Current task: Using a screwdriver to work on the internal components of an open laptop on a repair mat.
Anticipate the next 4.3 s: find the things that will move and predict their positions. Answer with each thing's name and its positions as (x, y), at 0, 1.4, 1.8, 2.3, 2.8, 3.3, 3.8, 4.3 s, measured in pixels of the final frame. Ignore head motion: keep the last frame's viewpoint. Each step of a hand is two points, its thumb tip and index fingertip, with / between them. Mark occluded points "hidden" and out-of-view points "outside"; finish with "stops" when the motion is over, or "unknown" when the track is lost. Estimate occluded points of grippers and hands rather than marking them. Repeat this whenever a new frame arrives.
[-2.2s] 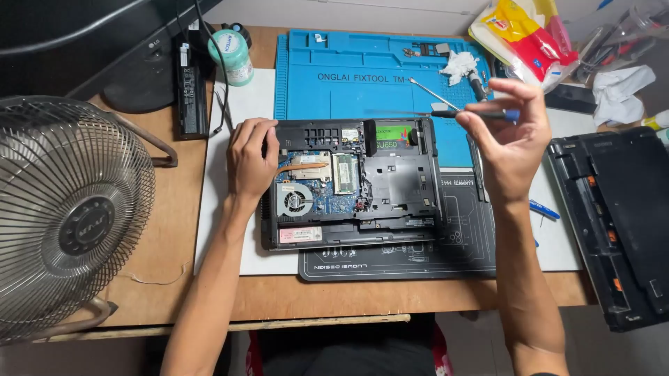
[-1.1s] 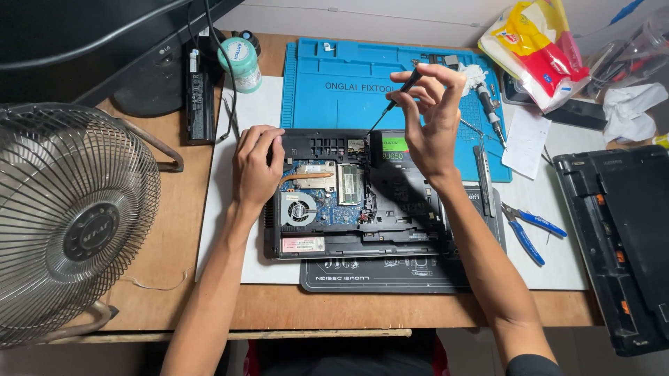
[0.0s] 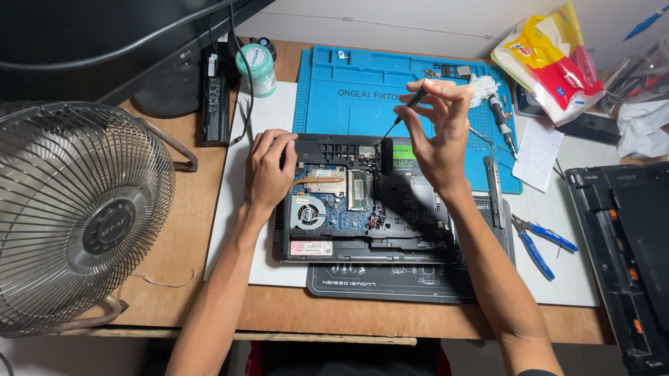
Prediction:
left hand: (289, 141)/(298, 140) (291, 143)/(298, 141) (290, 143)/(298, 140) (293, 144)/(300, 141) (307, 153)/(312, 147) (311, 156)/(316, 148) (325, 165)/(325, 156) (325, 164)/(321, 164)
right hand: (398, 107)/(427, 86) (394, 111)/(421, 93) (403, 106)/(424, 92) (397, 109)/(421, 94) (392, 111)/(417, 93) (405, 104)/(421, 77) (395, 118)/(436, 87) (408, 111)/(447, 85)

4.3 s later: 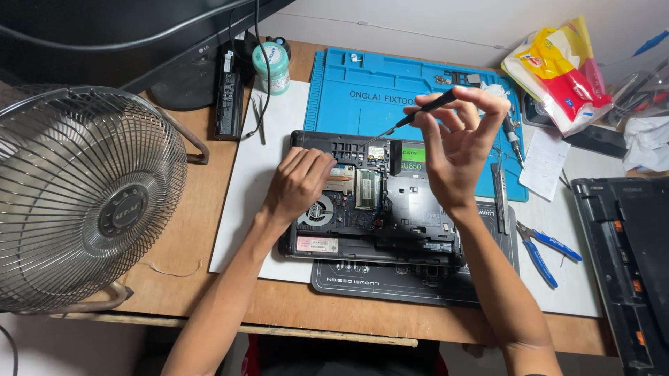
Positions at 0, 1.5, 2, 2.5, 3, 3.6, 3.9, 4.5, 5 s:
dark precision screwdriver with blue cap: (411, 118) (404, 126) (407, 127) (407, 129) (447, 129) (438, 130) (425, 136) (411, 139) (414, 135)
right hand: (422, 113)/(462, 89) (407, 127)/(447, 101) (409, 131)/(452, 104) (411, 131)/(453, 104) (451, 126)/(491, 99) (445, 124)/(480, 93) (431, 129)/(461, 99) (416, 131)/(436, 104) (421, 126)/(441, 98)

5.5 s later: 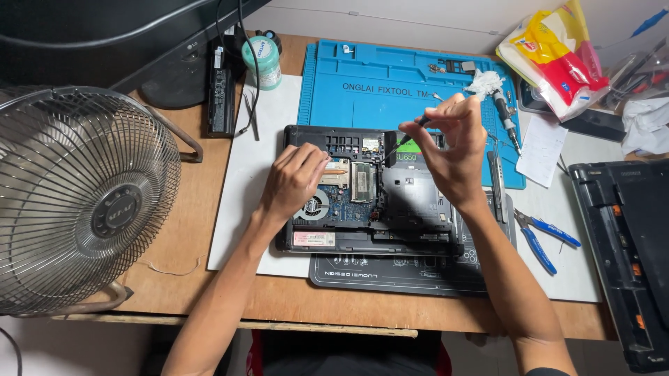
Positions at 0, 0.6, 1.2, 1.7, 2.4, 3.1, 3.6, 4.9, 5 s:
dark precision screwdriver with blue cap: (406, 138) (403, 141) (403, 144) (408, 137) (407, 133) (406, 135) (406, 134) (422, 116) (422, 117)
left hand: (325, 160)/(324, 164) (327, 113)/(327, 119) (326, 74)/(327, 72) (340, 122)/(339, 104) (339, 117)/(337, 104) (375, 140)/(378, 134) (373, 164)/(377, 158) (377, 151)/(374, 152) (376, 150)/(374, 150)
right hand: (405, 126)/(431, 116) (402, 131)/(424, 122) (399, 138)/(419, 130) (408, 124)/(433, 118) (415, 118)/(430, 107) (406, 126)/(429, 110) (405, 126)/(429, 103) (437, 108)/(467, 85) (439, 107)/(471, 84)

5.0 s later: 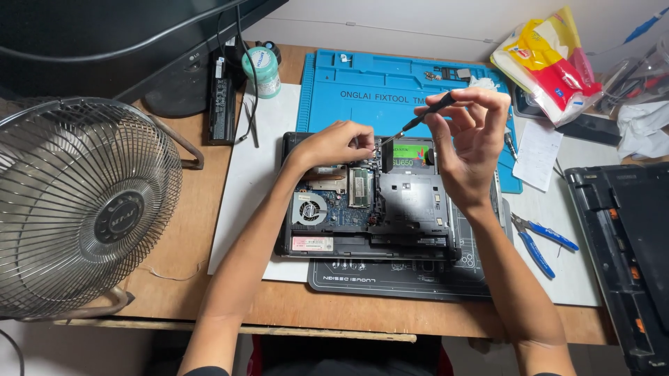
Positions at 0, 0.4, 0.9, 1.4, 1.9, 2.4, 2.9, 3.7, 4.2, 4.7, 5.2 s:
dark precision screwdriver with blue cap: (414, 123) (418, 120) (418, 118) (428, 114) (443, 113) (457, 109) (435, 119) (456, 180) (442, 173) stops
left hand: (372, 155)/(370, 156) (374, 152)/(377, 150) (372, 148)/(375, 147) (349, 129)/(350, 124) (324, 83)/(327, 82) (335, 89)/(328, 78) (307, 140)/(307, 127) stops
right hand: (430, 113)/(460, 90) (435, 110)/(467, 87) (434, 108)/(468, 85) (444, 106)/(484, 82) (462, 103)/(508, 78) (473, 100)/(523, 74) (448, 110)/(485, 91) (474, 153)/(463, 145) (473, 153)/(468, 149) (473, 154)/(469, 151) (466, 155)/(467, 150)

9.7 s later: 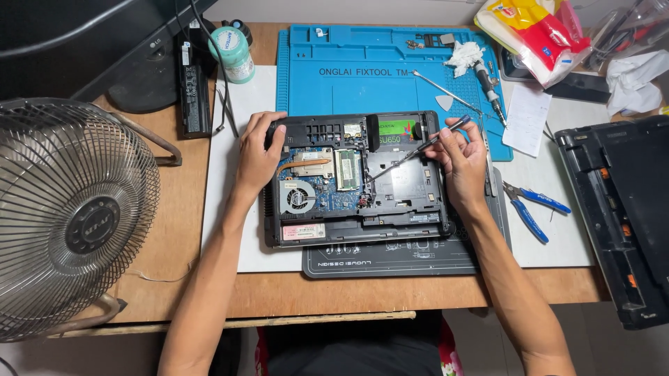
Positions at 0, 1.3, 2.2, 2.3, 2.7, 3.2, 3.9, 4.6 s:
dark precision screwdriver with blue cap: (421, 148) (420, 149) (420, 149) (420, 150) (427, 139) (429, 131) (432, 135) (461, 132)
right hand: (444, 129)/(448, 121) (444, 130)/(447, 121) (444, 130)/(447, 122) (444, 130)/(447, 122) (454, 127)/(461, 117) (464, 126)/(472, 118) (459, 129)/(470, 121) (484, 130)/(496, 125)

